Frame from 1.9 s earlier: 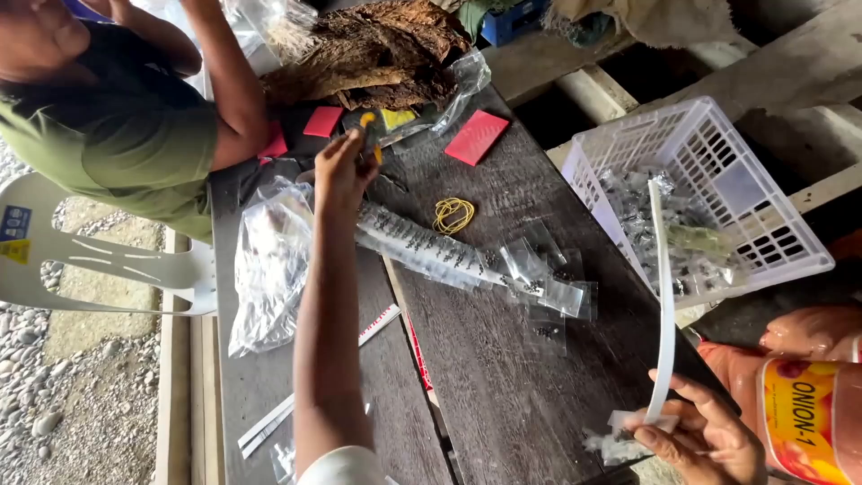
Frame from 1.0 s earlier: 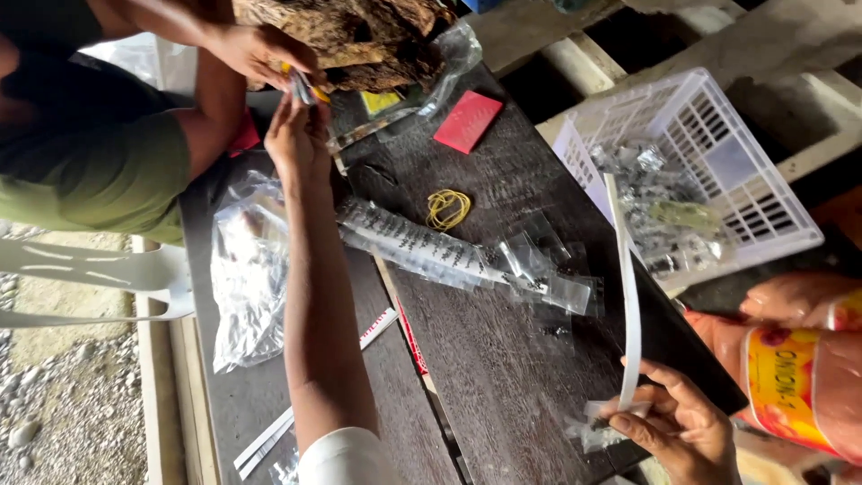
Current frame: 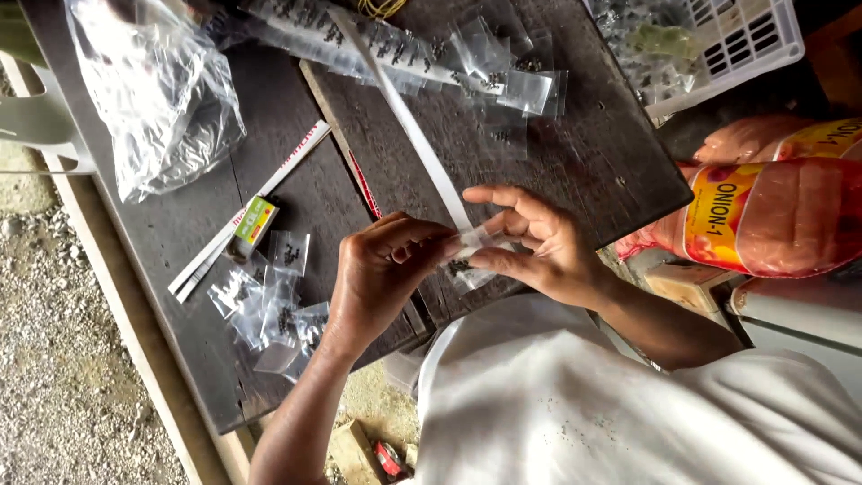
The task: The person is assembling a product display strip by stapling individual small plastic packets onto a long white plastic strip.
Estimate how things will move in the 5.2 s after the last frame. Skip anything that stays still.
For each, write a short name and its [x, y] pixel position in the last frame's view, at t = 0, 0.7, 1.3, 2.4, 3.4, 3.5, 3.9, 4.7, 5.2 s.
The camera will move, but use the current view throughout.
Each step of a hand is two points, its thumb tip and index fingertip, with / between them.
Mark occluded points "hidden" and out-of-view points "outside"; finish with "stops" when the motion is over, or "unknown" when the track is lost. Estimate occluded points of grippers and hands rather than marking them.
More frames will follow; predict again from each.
long white strip with small clear packets at its end: [423, 155] [426, 161] [411, 176] [389, 151] [392, 188] [391, 188] [427, 218] [429, 256] [414, 270]
left hand: [458, 245]/[456, 238] [454, 237]/[448, 226] [450, 236]/[450, 242] [438, 247]/[433, 249] [413, 317]/[414, 301] [420, 323]/[420, 305] [464, 341]/[459, 329] [495, 361]/[482, 354] [494, 362]/[481, 356]
right hand: [474, 264]/[466, 193] [475, 272]/[462, 188] [452, 257]/[446, 253] [471, 249]/[457, 230] [476, 288]/[473, 267] [483, 286]/[477, 268] [510, 293]/[501, 282] [493, 337]/[482, 332] [494, 344]/[483, 341]

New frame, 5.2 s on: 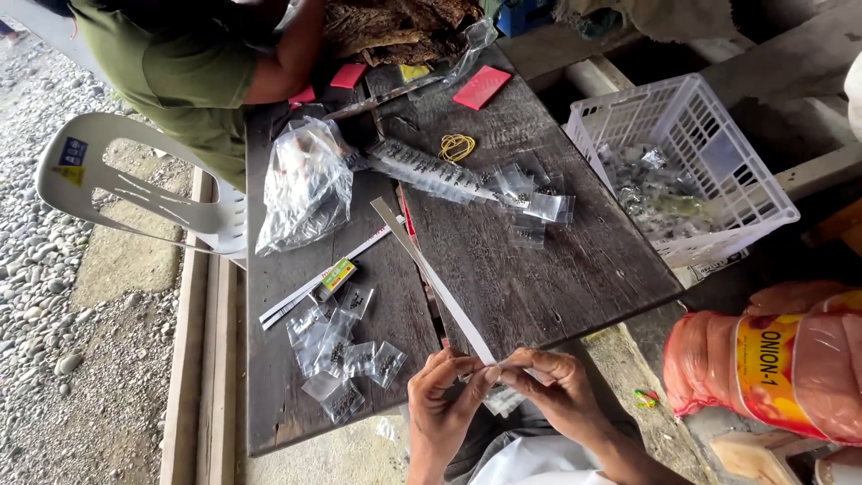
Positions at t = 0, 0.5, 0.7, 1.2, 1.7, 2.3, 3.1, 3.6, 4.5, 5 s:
long white strip with small clear packets at its end: [446, 299] [469, 269] [478, 270] [482, 277] [476, 277] [529, 280] [604, 280] [600, 263] [579, 241] [577, 244]
left hand: [497, 375]/[489, 374] [488, 350]/[488, 337] [496, 354]/[493, 347] [493, 345]/[491, 350] [496, 346]/[494, 350] [481, 386]/[485, 375] [540, 422]/[550, 410] [510, 411]/[512, 381] outside outside
right hand: [503, 378]/[494, 377] [519, 356]/[517, 349] [519, 353]/[517, 351] [516, 351]/[512, 364] [518, 362]/[514, 356] [583, 356]/[578, 358] [584, 342]/[573, 332] [581, 349]/[579, 337] [586, 340]/[583, 332] [588, 343]/[583, 338]

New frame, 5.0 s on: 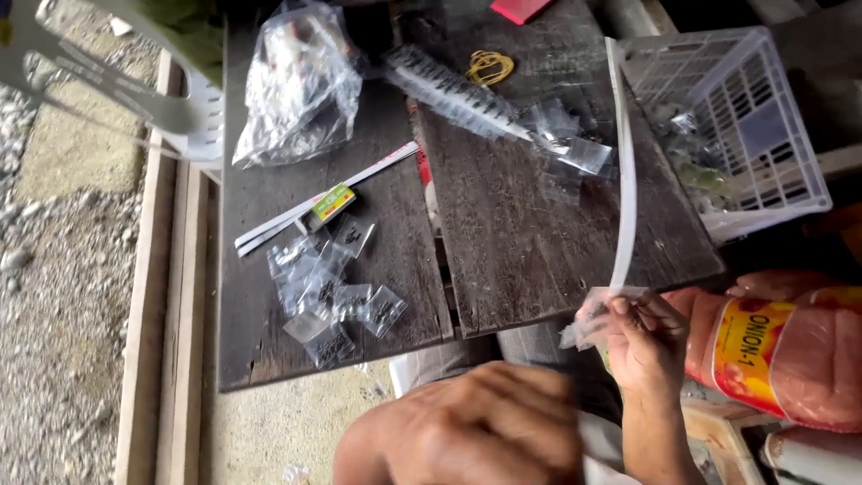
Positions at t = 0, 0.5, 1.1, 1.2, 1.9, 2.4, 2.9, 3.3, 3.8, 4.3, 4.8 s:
yellow and metal stapler: hidden hidden hidden hidden hidden hidden [399, 34] [412, 54] [403, 43] [471, 194] [482, 323]
long white strip with small clear packets at its end: [628, 195] [629, 208] [637, 205] [636, 206] [637, 205] [623, 203] [628, 187] [645, 176] [638, 166] [607, 172] [541, 244]
left hand: outside/[503, 462] [549, 480]/[528, 466] [449, 155]/[452, 145] [448, 150]/[449, 142] [443, 148]/[444, 140] [410, 110]/[408, 103] [328, 62]/[335, 9] [394, 58]/[429, 49] [397, 59]/[410, 6] [465, 187]/[507, 153] [453, 313]/[511, 306]
right hand: [617, 306]/[612, 300] [620, 310]/[613, 301] [629, 304]/[620, 297] [629, 304]/[622, 298] [627, 306]/[619, 300] [621, 303]/[608, 300] [620, 291]/[608, 291] [632, 286]/[626, 271] [624, 272]/[618, 265] [600, 289]/[613, 282] [553, 335]/[564, 316]

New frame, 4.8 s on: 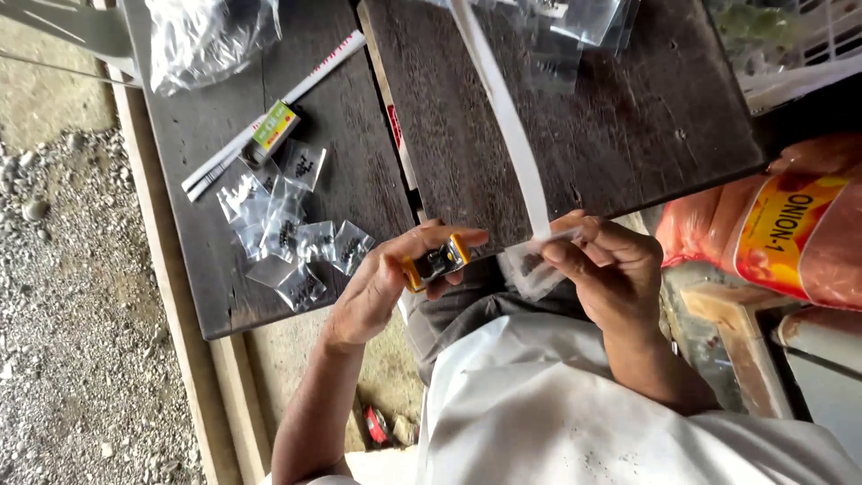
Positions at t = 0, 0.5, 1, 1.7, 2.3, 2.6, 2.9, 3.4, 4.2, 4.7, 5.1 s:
yellow and metal stapler: [436, 263] [444, 260] [440, 254] [441, 259] [451, 276] [440, 244] [448, 249] [461, 257] [482, 260] [481, 260] [462, 254]
long white strip with small clear packets at its end: [517, 148] [445, 151] [449, 160] [473, 165] [421, 172] [512, 150] [510, 153] [443, 166] [441, 154] [429, 158] [523, 148]
left hand: [389, 261]/[479, 232] [496, 291]/[485, 245] [489, 261]/[477, 255] [380, 273]/[462, 242] [400, 311]/[459, 244] [422, 243]/[456, 222] [451, 259]/[453, 221] [461, 282]/[466, 224] [484, 288]/[484, 238] [484, 284]/[480, 237] [484, 281]/[464, 222]
right hand: [534, 258]/[546, 236] [515, 275]/[515, 260] [511, 274]/[499, 258] [525, 275]/[524, 263] [525, 287]/[516, 274] [552, 269]/[542, 259] [557, 266]/[553, 256] [541, 258]/[539, 250] [521, 252]/[520, 243] [512, 252]/[511, 242] [561, 241]/[556, 231]

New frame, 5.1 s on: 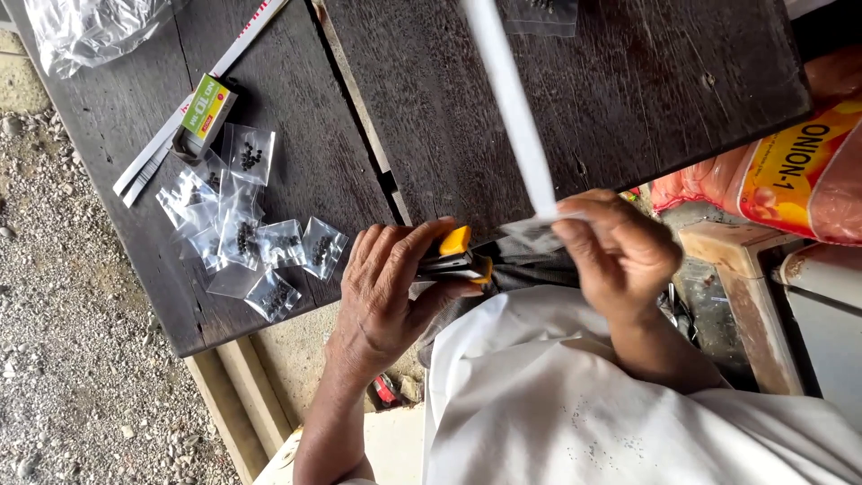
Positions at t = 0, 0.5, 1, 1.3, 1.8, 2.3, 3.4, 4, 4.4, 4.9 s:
yellow and metal stapler: [451, 260] [455, 265] [466, 307] [464, 302] [458, 305] [422, 319] [420, 314] [441, 285] [448, 269] [432, 266]
long white strip with small clear packets at its end: [516, 115] [474, 357] [465, 402] [436, 419] [419, 428] [419, 455] [469, 435] [453, 150] [448, 144] [463, 137]
left hand: [480, 288]/[450, 220] [482, 288]/[459, 245] [465, 322]/[478, 294] [462, 311]/[478, 291] [455, 311]/[470, 296] [384, 299]/[419, 290] [460, 383]/[431, 252] [442, 329]/[447, 244] [441, 298]/[453, 246] [397, 298]/[445, 235]
right hand: [567, 226]/[561, 215] [512, 315]/[501, 317] [501, 348]/[495, 345] [495, 349]/[491, 345] [487, 351]/[482, 348] [486, 382]/[478, 379] [497, 361]/[485, 356] [544, 261]/[543, 247] [543, 262]/[547, 245] [555, 256]/[557, 239]

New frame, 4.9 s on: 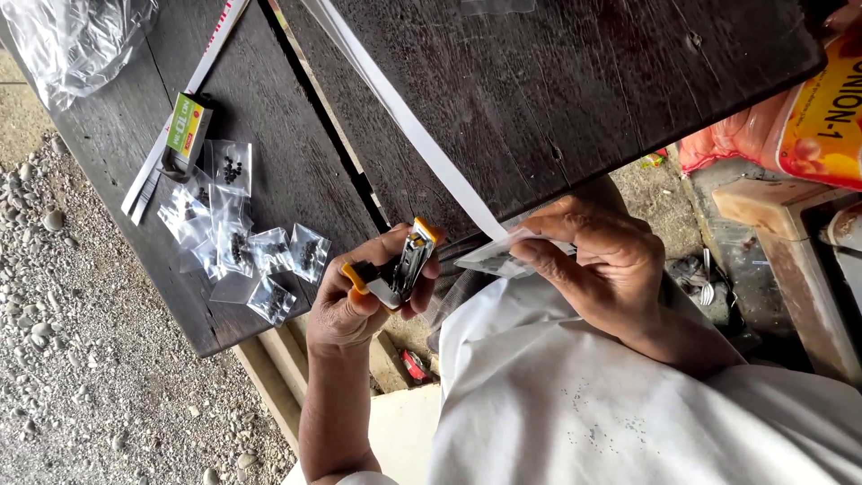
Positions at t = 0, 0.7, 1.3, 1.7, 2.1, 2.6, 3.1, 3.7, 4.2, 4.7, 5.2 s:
yellow and metal stapler: [400, 268] [398, 265] [416, 272] [422, 256] [404, 251] [378, 232] [387, 237] [392, 239] [371, 260] [394, 280] [383, 284]
long white strip with small clear packets at its end: [416, 135] [422, 133] [406, 136] [408, 145] [441, 125] [481, 117] [482, 118] [478, 121] [483, 116] [463, 126] [443, 128]
left hand: [363, 304]/[414, 234] [381, 296]/[411, 241] [415, 331]/[421, 232] [413, 285]/[418, 233] [431, 272]/[396, 215] [408, 231]/[338, 188] [390, 240]/[362, 199] [412, 254]/[372, 206] [403, 298]/[383, 226] [409, 332]/[403, 234] [361, 313]/[401, 251]
right hand: [522, 250]/[523, 232] [522, 247]/[523, 230] [515, 253]/[516, 235] [503, 252]/[502, 239] [523, 232]/[521, 222] [537, 213]/[537, 203] [535, 210]/[538, 203] [533, 215]/[534, 205] [538, 211]/[541, 202] [529, 220]/[532, 211] [525, 229]/[527, 218]

